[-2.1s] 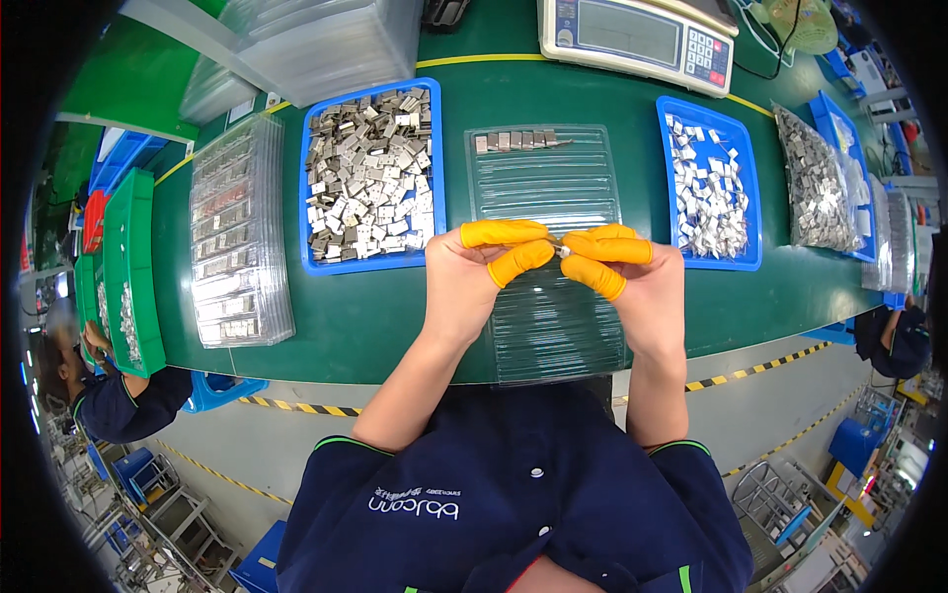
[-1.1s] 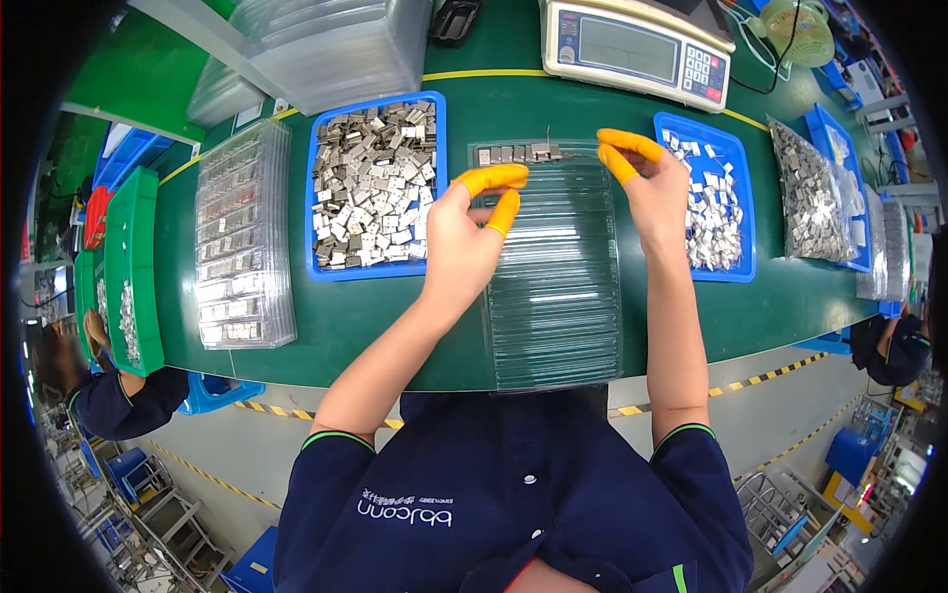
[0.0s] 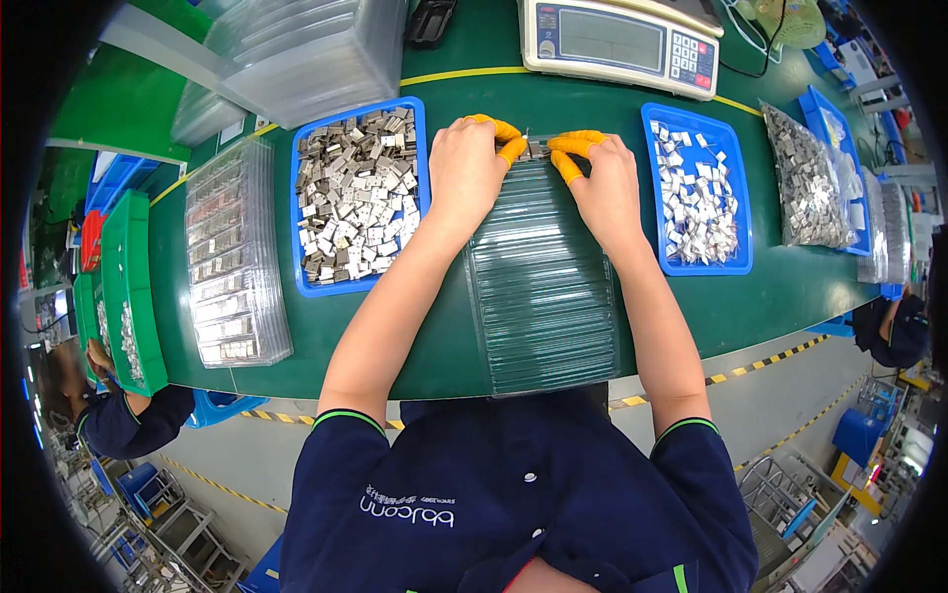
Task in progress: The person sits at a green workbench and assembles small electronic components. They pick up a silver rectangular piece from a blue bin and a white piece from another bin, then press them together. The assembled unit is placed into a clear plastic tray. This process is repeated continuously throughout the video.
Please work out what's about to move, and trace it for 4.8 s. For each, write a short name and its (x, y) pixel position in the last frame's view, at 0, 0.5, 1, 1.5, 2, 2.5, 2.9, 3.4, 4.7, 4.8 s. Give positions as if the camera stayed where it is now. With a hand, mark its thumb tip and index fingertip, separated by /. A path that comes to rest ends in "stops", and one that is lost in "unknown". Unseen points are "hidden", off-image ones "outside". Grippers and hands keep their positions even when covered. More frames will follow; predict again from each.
silver metal shell: (535, 148) (526, 191) hidden hidden hidden (549, 150) stops
left hand: (515, 145)/(504, 137) (514, 204)/(511, 189) (543, 178)/(511, 134) (564, 202)/(530, 145) (555, 196)/(531, 144) (377, 210)/(372, 182) (558, 202)/(543, 147) (566, 211)/(541, 150) (362, 192)/(350, 180) (356, 210)/(339, 202)
right hand: (566, 162)/(570, 151) (551, 172)/(550, 153) (567, 148)/(568, 133) (566, 157)/(563, 145) (562, 160)/(557, 146) (680, 189)/(686, 171) (591, 168)/(587, 149) (582, 152)/(578, 146) (685, 210)/(695, 194) (690, 207)/(696, 194)

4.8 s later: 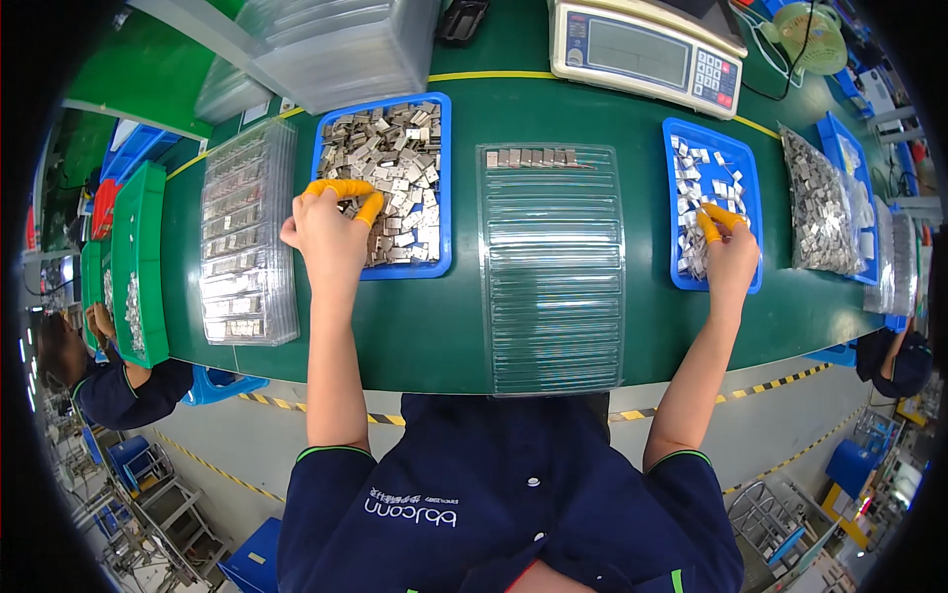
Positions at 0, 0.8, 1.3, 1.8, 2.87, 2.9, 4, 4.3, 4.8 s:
silver metal shell: (369, 197) (475, 208) (566, 252) (566, 254) (577, 191) (591, 169) (581, 156) stops
white plastic insert: (702, 211) (682, 220) (580, 247) (576, 252) hidden hidden hidden hidden hidden
silver metal shell: hidden hidden hidden hidden hidden hidden hidden (403, 200) (508, 224)
white plastic insert: hidden hidden hidden hidden hidden hidden hidden (705, 209) (627, 218)
left hand: (374, 200)/(358, 191) (469, 219)/(469, 200) (558, 264)/(555, 242) (556, 268)/(559, 247) (529, 270)/(528, 232) (528, 270)/(525, 231) (398, 213)/(375, 204) (398, 207)/(378, 200) (496, 232)/(494, 211)
right hand: (703, 222)/(710, 210) (684, 231)/(695, 212) (592, 257)/(595, 233) (592, 263)/(596, 243) (585, 216)/(589, 194) (594, 193)/(599, 173) (696, 222)/(707, 207) (705, 217)/(718, 204) (632, 232)/(640, 210)

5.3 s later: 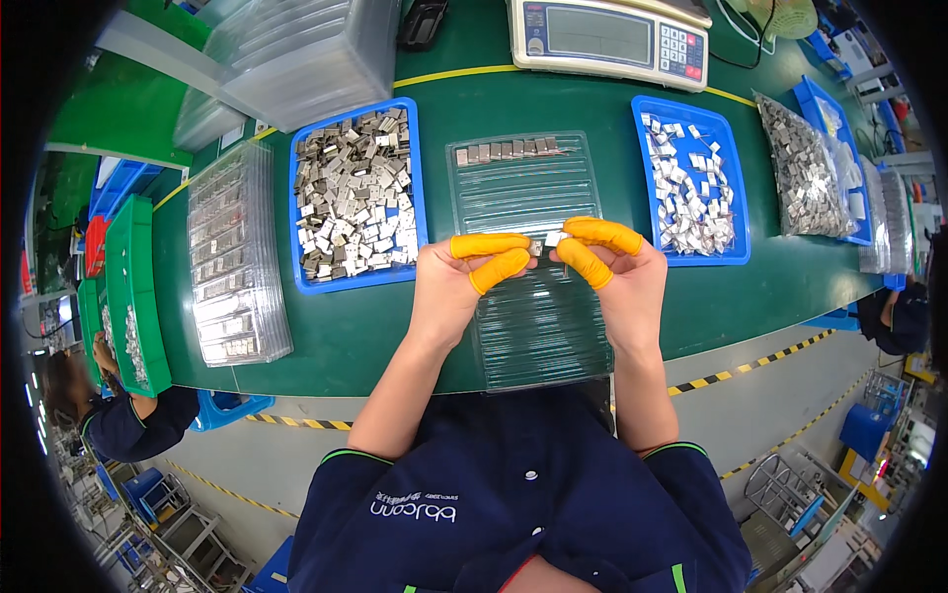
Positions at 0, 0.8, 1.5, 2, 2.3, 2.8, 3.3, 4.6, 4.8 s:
silver metal shell: (535, 248) (551, 286) (519, 227) (547, 248) (553, 269) (536, 181) (580, 135) (577, 149) (578, 150)
white plastic insert: (552, 239) (557, 288) hidden hidden hidden hidden hidden hidden hidden
left hand: (521, 258)/(520, 234) (536, 292)/(544, 269) (519, 234)/(517, 210) (531, 249)/(532, 228) (540, 274)/(541, 253) (524, 184)/(519, 169) (558, 168)/(542, 122) (571, 191)/(550, 151) (578, 199)/(552, 158)
right hand: (563, 252)/(568, 225) (554, 302)/(551, 277) (555, 264)/(570, 224) (565, 257)/(560, 239) (561, 291)/(553, 274) (570, 197)/(571, 160) (601, 145)/(593, 133) (590, 158)/(588, 135) (589, 161)/(588, 140)

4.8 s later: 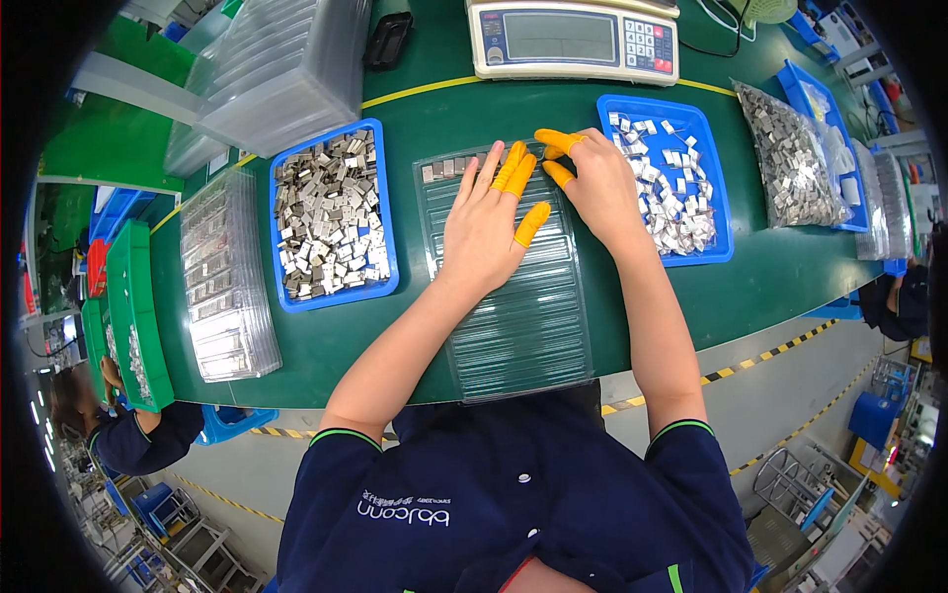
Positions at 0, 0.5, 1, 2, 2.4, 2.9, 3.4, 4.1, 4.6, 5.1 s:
white plastic insert: hidden hidden hidden hidden hidden hidden (685, 194) (708, 190) hidden hidden
left hand: (545, 206)/(519, 166) (550, 210)/(523, 159) (532, 213)/(506, 157) (536, 219)/(512, 161) (412, 194)/(405, 164) (350, 221)/(337, 210) (383, 243)/(363, 229) (378, 234)/(365, 224) (393, 272)/(383, 246) (387, 256)/(385, 229)
right hand: (558, 166)/(555, 145) (551, 168)/(550, 137) (544, 164)/(549, 153) (551, 154)/(558, 136) (607, 150)/(618, 125) (652, 195)/(670, 172) (682, 199)/(692, 188) (708, 202)/(717, 192) (747, 232)/(754, 225) (669, 433)/(669, 424)

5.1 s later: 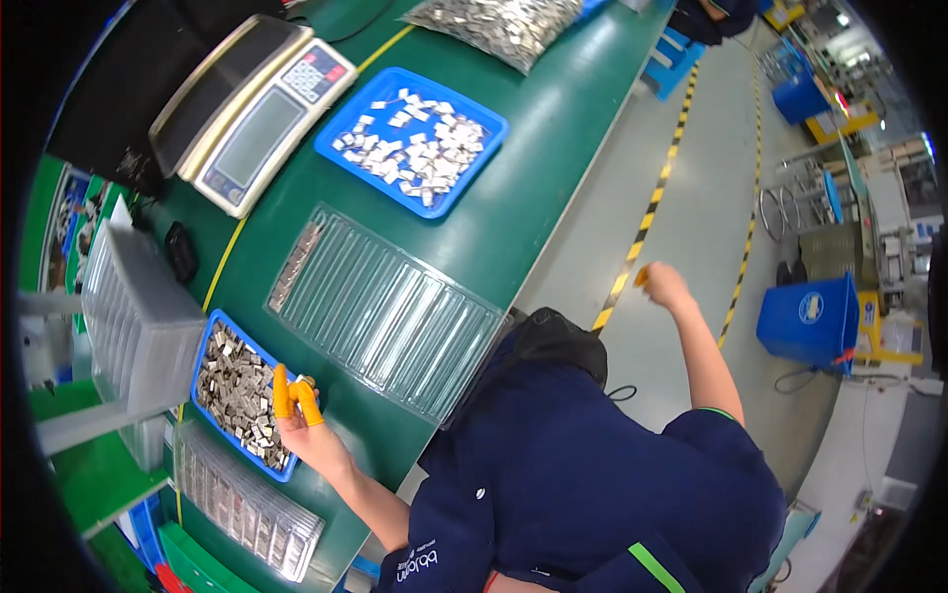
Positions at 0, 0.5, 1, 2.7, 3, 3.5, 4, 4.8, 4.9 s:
silver metal shell: (307, 381) (310, 387) (316, 378) (305, 374) (317, 359) (329, 335) (335, 342) (330, 317) (331, 288)
white plastic insert: hidden hidden hidden hidden (303, 305) (322, 324) (337, 337) hidden hidden
left hand: (300, 387)/(284, 372) (304, 396)/(295, 383) (310, 393)/(300, 382) (302, 404)/(289, 383) (311, 383)/(302, 364) (325, 355)/(319, 343) (333, 359)/(320, 348) (355, 360)/(333, 341) (384, 360)/(356, 339)
right hand: (647, 283)/(641, 278) (584, 335)/(579, 330) (591, 329)/(587, 322) unknown

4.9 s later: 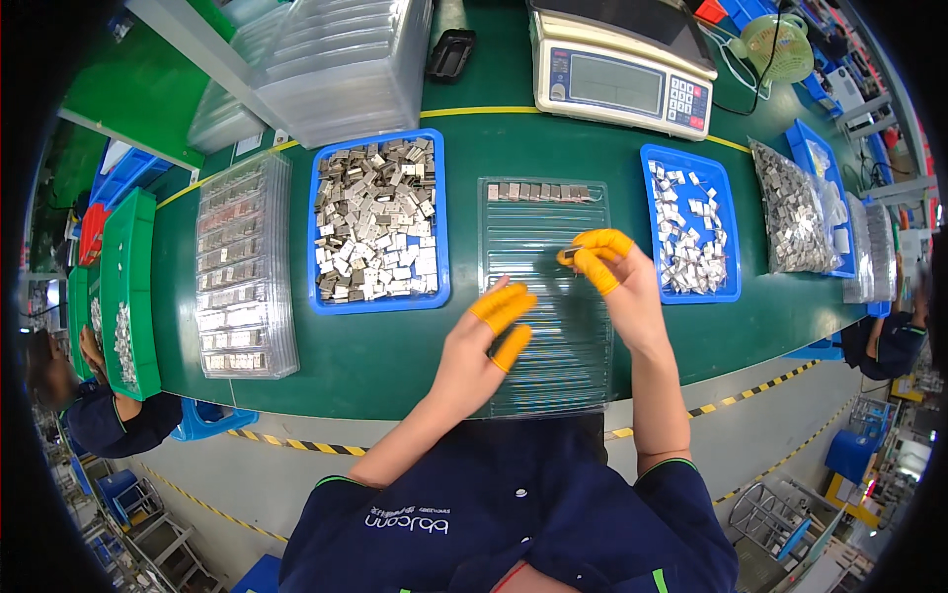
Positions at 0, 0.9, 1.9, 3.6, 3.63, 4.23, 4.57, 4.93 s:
silver metal shell: (569, 254) (502, 274) hidden (498, 212) (498, 212) (498, 212) (498, 212) hidden
silver metal shell: hidden hidden hidden hidden hidden (395, 188) (446, 203) (507, 239)
white plastic insert: hidden hidden hidden hidden hidden (695, 211) (640, 191) (545, 227)
left hand: (524, 335)/(526, 298) (499, 285)/(492, 285) (533, 343)/(533, 315) (414, 207)/(408, 193) (414, 208)/(408, 194) (384, 192)/(392, 179) (431, 215)/(439, 192) (501, 248)/(497, 226)
right hand: (576, 257)/(574, 244) (522, 293)/(514, 263) (517, 221)/(510, 206) (689, 233)/(695, 223) (689, 233)/(695, 222) (699, 221)/(704, 212) (648, 195)/(646, 184) (548, 233)/(546, 210)

